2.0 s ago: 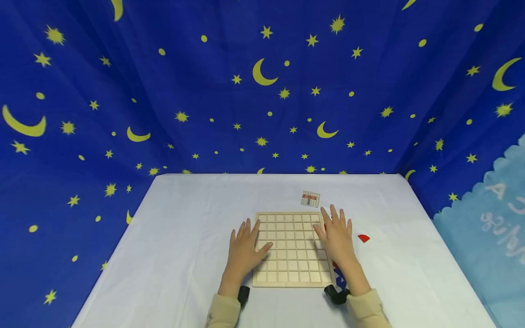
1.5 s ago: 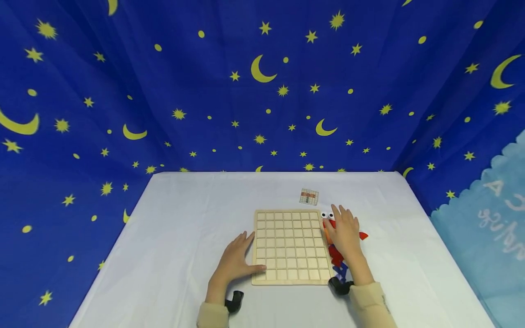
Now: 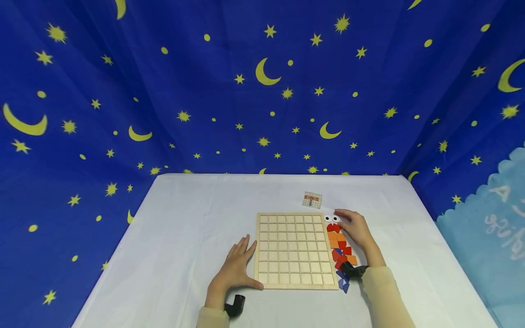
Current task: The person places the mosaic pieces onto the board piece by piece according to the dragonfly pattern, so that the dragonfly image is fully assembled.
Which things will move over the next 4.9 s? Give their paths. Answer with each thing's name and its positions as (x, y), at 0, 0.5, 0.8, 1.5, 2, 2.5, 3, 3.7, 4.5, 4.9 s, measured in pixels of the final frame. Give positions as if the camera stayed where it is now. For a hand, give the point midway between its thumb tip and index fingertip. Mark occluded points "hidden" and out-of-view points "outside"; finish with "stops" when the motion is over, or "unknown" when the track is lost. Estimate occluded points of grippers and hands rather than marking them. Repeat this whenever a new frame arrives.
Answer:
white eye tile: (336, 219) (336, 217) (337, 215) (313, 213) (298, 216) (285, 222) (283, 227) stops
right hand: (335, 216) (335, 216) (335, 213) (311, 212) (295, 214) (283, 220) (280, 225) (279, 226) (308, 212) (317, 210)

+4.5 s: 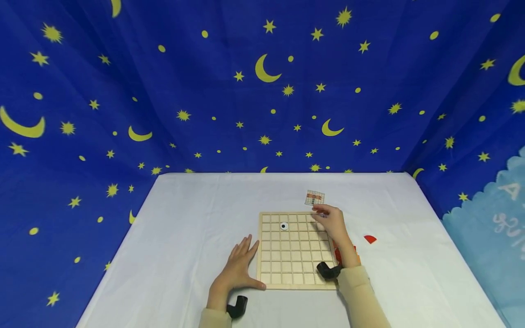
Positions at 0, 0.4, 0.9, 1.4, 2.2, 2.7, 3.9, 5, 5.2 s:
white eye tile: (330, 217) (330, 217) (330, 217) (331, 217) (331, 214) (328, 211) (307, 216) (294, 226) (294, 225)
right hand: (311, 211) (319, 209) (328, 211) (330, 214) (329, 213) (326, 209) (305, 213) (290, 222) (289, 222)

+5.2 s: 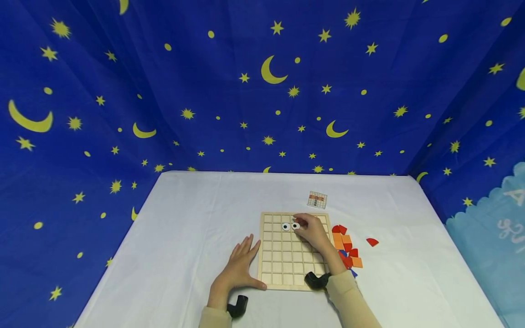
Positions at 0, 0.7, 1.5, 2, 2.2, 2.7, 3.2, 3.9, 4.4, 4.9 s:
right hand: (292, 223) (292, 224) (302, 216) (323, 216) (330, 217) (337, 225) (342, 226) stops

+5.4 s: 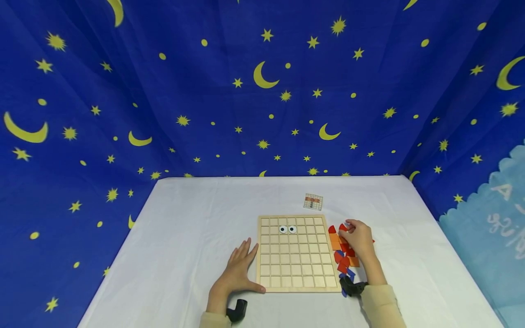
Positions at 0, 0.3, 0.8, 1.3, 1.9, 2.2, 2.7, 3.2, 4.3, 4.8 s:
red quarter-circle tile: (343, 227) (341, 224) (321, 224) (299, 234) (290, 238) (288, 238) (284, 239) stops
right hand: (341, 226) (338, 224) (317, 225) (295, 234) (285, 239) (283, 239) (283, 239) (279, 240) (282, 239) (304, 232)

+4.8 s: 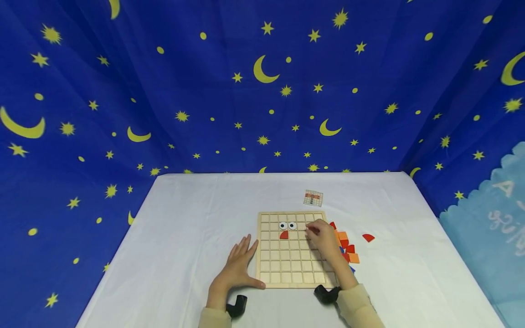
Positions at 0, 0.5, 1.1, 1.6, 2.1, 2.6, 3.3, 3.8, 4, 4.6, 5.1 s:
red quarter-circle tile: (332, 225) (332, 225) (332, 225) (333, 225) (335, 224) (335, 225) (307, 228) (287, 241) (286, 243) stops
right hand: (304, 229) (335, 221) (335, 223) (326, 223) (332, 223) (333, 222) (304, 227) (284, 240) (282, 243) (281, 243) (284, 240)

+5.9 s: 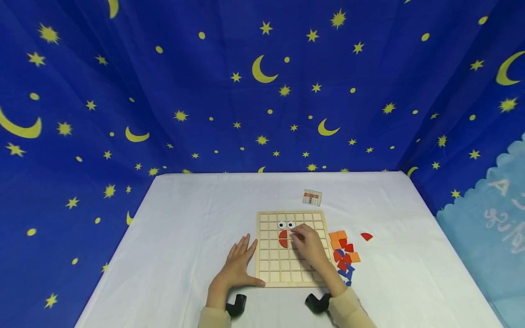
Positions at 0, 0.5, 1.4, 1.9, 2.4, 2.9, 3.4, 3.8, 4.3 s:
red quarter-circle tile: (367, 236) (367, 236) (366, 236) (366, 236) (365, 237) (362, 237) (355, 234) (322, 228) (300, 232)
right hand: (286, 235) (284, 238) (345, 231) (364, 232) (364, 236) (358, 236) (349, 233) (317, 227) (293, 231)

